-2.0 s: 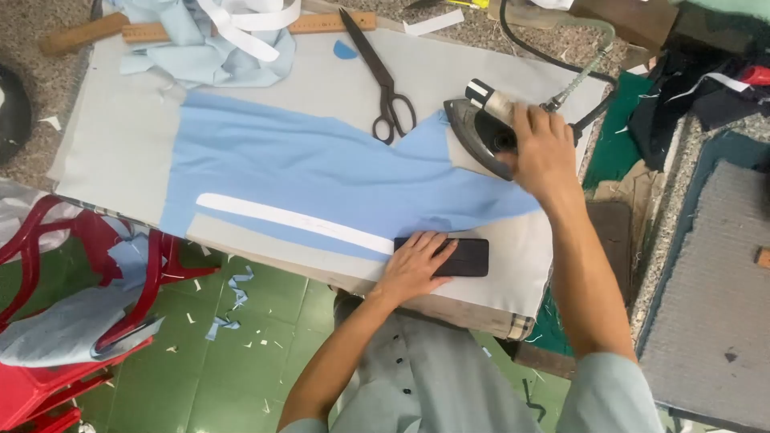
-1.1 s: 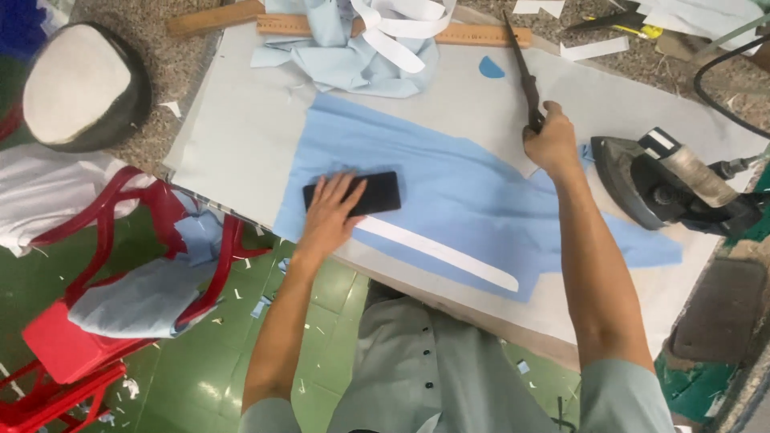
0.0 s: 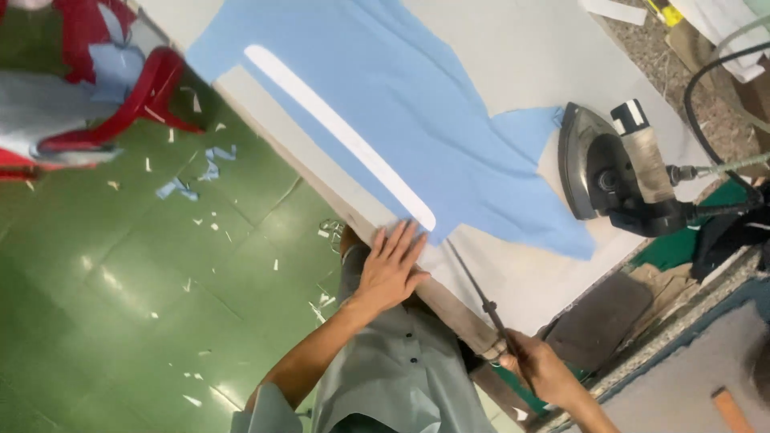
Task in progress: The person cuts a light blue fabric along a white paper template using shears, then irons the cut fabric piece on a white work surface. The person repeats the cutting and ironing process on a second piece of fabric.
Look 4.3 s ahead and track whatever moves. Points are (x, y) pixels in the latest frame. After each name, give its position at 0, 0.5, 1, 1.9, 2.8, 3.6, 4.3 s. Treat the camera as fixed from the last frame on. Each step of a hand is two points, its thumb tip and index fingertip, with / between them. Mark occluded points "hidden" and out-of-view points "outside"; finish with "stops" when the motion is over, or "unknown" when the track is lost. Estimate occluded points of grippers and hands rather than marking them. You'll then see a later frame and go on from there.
black tailor's shears: (490, 308) (457, 277) (440, 253) (413, 222) (367, 173) (323, 133) (293, 111)
left hand: (430, 273)/(426, 234) (395, 234)/(396, 226) (390, 207)/(395, 208) (392, 209)/(394, 210) (391, 217)/(398, 214) (393, 212)/(400, 212) (395, 211)/(400, 212)
right hand: (503, 352)/(491, 356) (480, 311)/(466, 314) (461, 289)/(453, 288) (433, 257)/(434, 259) (387, 197)/(402, 221) (339, 153)/(362, 180) (304, 131)/(336, 156)

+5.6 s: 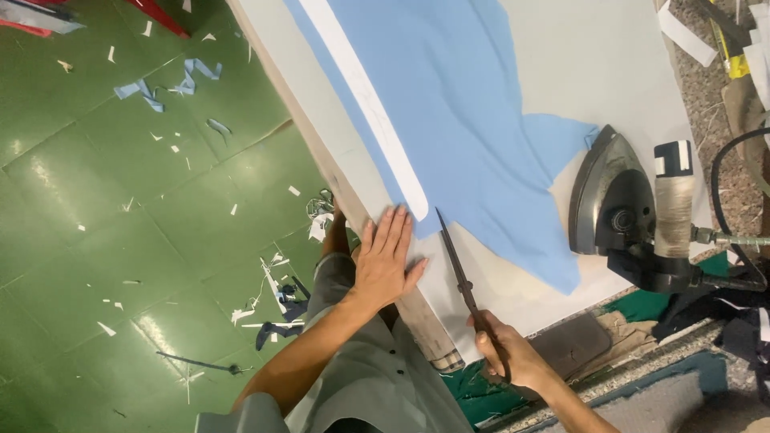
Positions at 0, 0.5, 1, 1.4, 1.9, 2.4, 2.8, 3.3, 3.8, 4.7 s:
black tailor's shears: (466, 287) (458, 264) (461, 261) (444, 227) (441, 215) (434, 193) (415, 155) (405, 132) (392, 109) (375, 65)
left hand: (428, 257)/(411, 215) (425, 256)/(410, 215) (423, 258)/(404, 215) (412, 226)/(386, 178) (397, 194)/(366, 141) (393, 187)/(367, 137) (390, 183)/(368, 134) (386, 181)/(365, 132) (385, 179)/(360, 127) (336, 71)/(302, 11)
right hand: (481, 337)/(463, 332) (470, 310)/(457, 305) (471, 302)/(459, 300) (459, 269)/(448, 269) (449, 252)/(441, 251) (445, 231)/(441, 240) (420, 187)/(428, 212) (415, 158)/(418, 186) (399, 133)/(408, 172) (378, 82)/(388, 129)

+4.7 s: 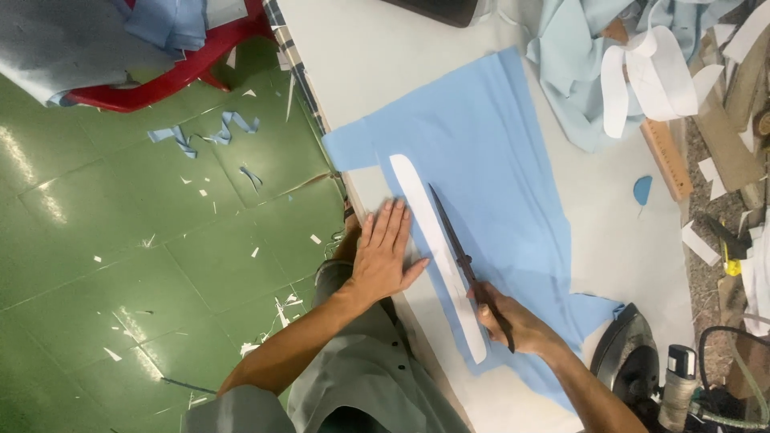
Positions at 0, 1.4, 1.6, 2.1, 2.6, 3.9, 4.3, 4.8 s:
black tailor's shears: (464, 262) (430, 194) (440, 247) (377, 317) (299, 199) (296, 247) (375, 416) (422, 396)
left hand: (430, 258)/(408, 210) (427, 257)/(409, 210) (422, 262)/(407, 217) (374, 129)/(395, 98) (360, 117)/(382, 106) (343, 106)/(375, 106) (365, 147)/(390, 114) (400, 254)/(423, 229)
right hand: (479, 306)/(466, 305) (436, 231)/(433, 239) (440, 299)/(428, 286) (358, 354)/(352, 344) (267, 231)/(240, 221) (256, 280)/(236, 273) outside/(330, 402) (399, 429)/(382, 404)

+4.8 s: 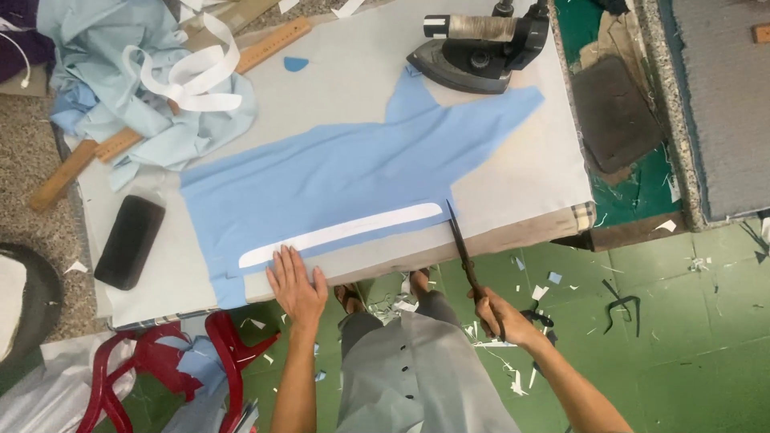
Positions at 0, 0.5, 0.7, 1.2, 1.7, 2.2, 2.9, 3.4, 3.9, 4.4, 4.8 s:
black tailor's shears: (467, 265) (469, 259) (476, 260) (483, 266) (422, 303) (384, 317) (345, 322) (274, 345) (280, 351) (292, 341) (295, 323)
left hand: (316, 267)/(294, 247) (314, 269)/(294, 248) (314, 269)/(295, 247) (317, 269)/(296, 247) (239, 276)/(209, 256) (242, 276)/(210, 257) (241, 277)/(208, 259) (235, 276)/(212, 256) (237, 276)/(211, 256) (235, 279)/(207, 260) (231, 302)/(260, 290)
right hand: (483, 297)/(469, 303) (481, 291)/(471, 299) (495, 285)/(481, 299) (480, 305)/(473, 305) (431, 330)/(418, 342) (383, 348)/(376, 356) (346, 350)/(345, 367) (276, 373)/(281, 389) (284, 376)/(290, 400) (297, 364)/(301, 384) (305, 345)/(316, 355)

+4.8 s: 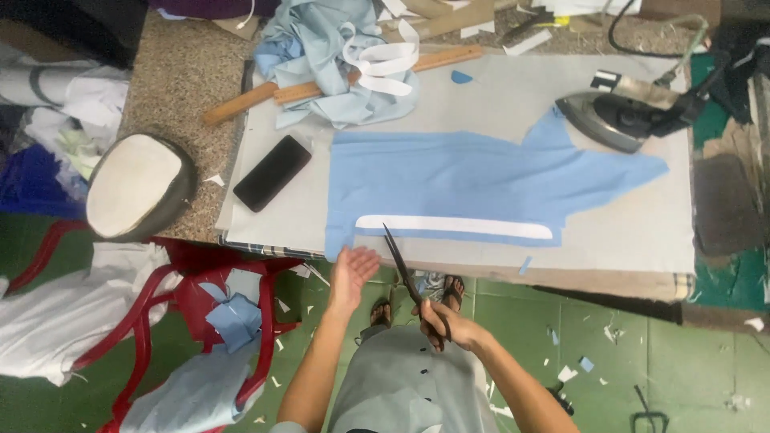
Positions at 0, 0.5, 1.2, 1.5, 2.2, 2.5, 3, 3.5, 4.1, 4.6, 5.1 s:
black tailor's shears: (408, 281) (514, 253) (481, 226) (474, 225) (485, 238) (494, 247) (500, 241) (515, 256) (517, 204) (473, 101) (474, 107)
white template strip on blue backing: (454, 225) (434, 208) (444, 206) (445, 204) (437, 202) (437, 203) (446, 198) (262, 183) (283, 188) (283, 188) (279, 202)
left hand: (349, 246)/(369, 248) (356, 174)/(360, 173) (442, 176)/(425, 199) (444, 174)/(419, 202) (435, 181)/(408, 190) (431, 190)/(409, 197) (440, 180)/(431, 190) (164, 194)/(164, 202) (422, 224)/(407, 198) (424, 212)/(404, 194) (312, 196)/(299, 179)
right hand: (419, 301)/(412, 319) (546, 289)/(503, 291) (502, 276)/(454, 262) (484, 277)/(459, 263) (502, 286)/(484, 282) (519, 294)/(490, 292) (518, 293)/(489, 291) (514, 293)/(505, 298) (509, 247)/(524, 232) (496, 130)/(483, 112) (524, 236)/(537, 213)

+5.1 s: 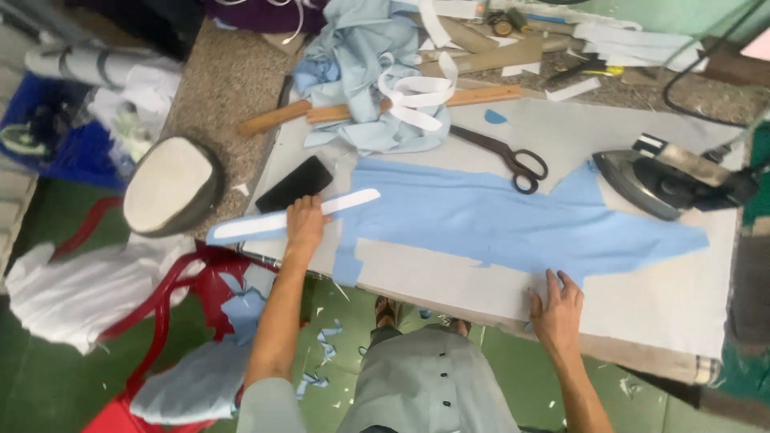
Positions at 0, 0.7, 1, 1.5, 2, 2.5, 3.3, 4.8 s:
large light blue fabric piece: (505, 220) (505, 220) (497, 224) (484, 249) (485, 250) (483, 249) (492, 247) (479, 243)
white template strip on blue backing: (296, 218) (363, 104) (398, 111) stops
left hand: (328, 217)/(317, 200) (414, 161)/(415, 137) (382, 242)/(367, 218) (362, 273)/(348, 242) (417, 243)/(412, 214) (411, 231)/(398, 205) (431, 230)/(414, 203) (477, 294)/(469, 295)
right hand: (533, 292)/(550, 271) (558, 305)/(574, 292) (555, 283)/(564, 276) (552, 307)/(550, 302) (581, 311)/(574, 304) (554, 275)/(576, 255) (630, 288)/(663, 281) (667, 163)/(667, 139)

